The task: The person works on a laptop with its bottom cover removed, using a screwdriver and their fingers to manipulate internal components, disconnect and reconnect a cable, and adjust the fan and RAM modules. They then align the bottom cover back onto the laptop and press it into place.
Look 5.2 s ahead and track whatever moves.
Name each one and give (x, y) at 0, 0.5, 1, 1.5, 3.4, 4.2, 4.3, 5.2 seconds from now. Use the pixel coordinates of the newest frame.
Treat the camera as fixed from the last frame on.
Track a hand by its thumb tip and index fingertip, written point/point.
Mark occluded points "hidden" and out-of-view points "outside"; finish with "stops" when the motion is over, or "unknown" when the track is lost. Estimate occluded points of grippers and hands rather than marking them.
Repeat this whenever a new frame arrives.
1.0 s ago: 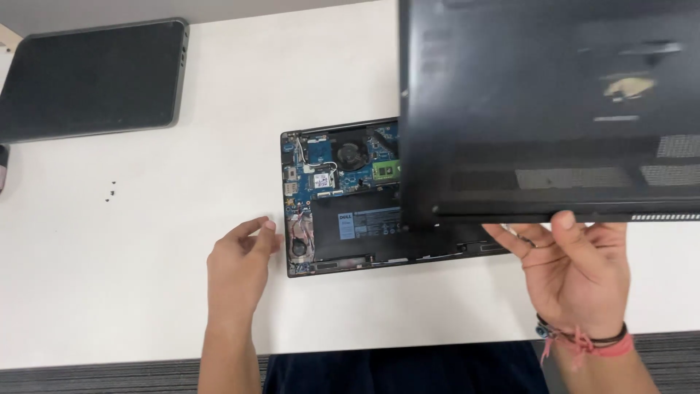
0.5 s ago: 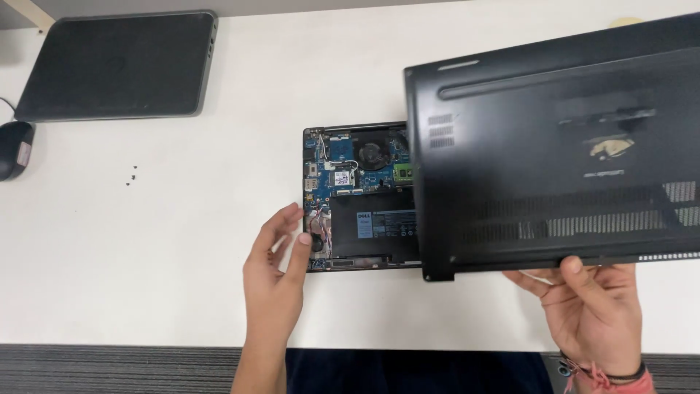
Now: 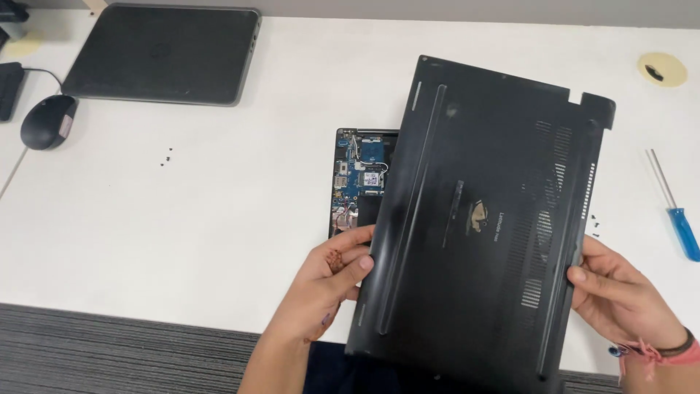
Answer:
black laptop bottom cover: (479, 224) (472, 205) (426, 171) (507, 231) (450, 213) (455, 227) stops
left hand: (373, 258)/(384, 231) (394, 279)/(395, 241) (431, 287)/(411, 251) (311, 237)/(298, 205) (336, 222)/(333, 197) (335, 247)/(318, 219) (333, 246)/(317, 219) (336, 254)/(318, 220)
right hand: (571, 268)/(543, 243) (585, 245)/(570, 216) (548, 267)/(550, 230) (629, 250)/(628, 234) unknown

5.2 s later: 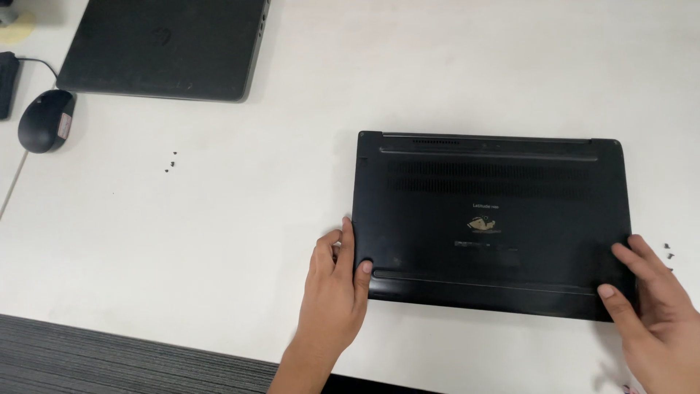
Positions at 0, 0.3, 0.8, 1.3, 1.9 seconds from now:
left hand: (366, 257)/(347, 223) (359, 252)/(345, 222) (356, 249)/(355, 230) (357, 252)/(359, 236) (365, 257)/(355, 231)
right hand: (605, 290)/(613, 255) (641, 303)/(663, 265) (676, 326)/(661, 305) (664, 317)/(647, 306) (655, 309)/(646, 292)

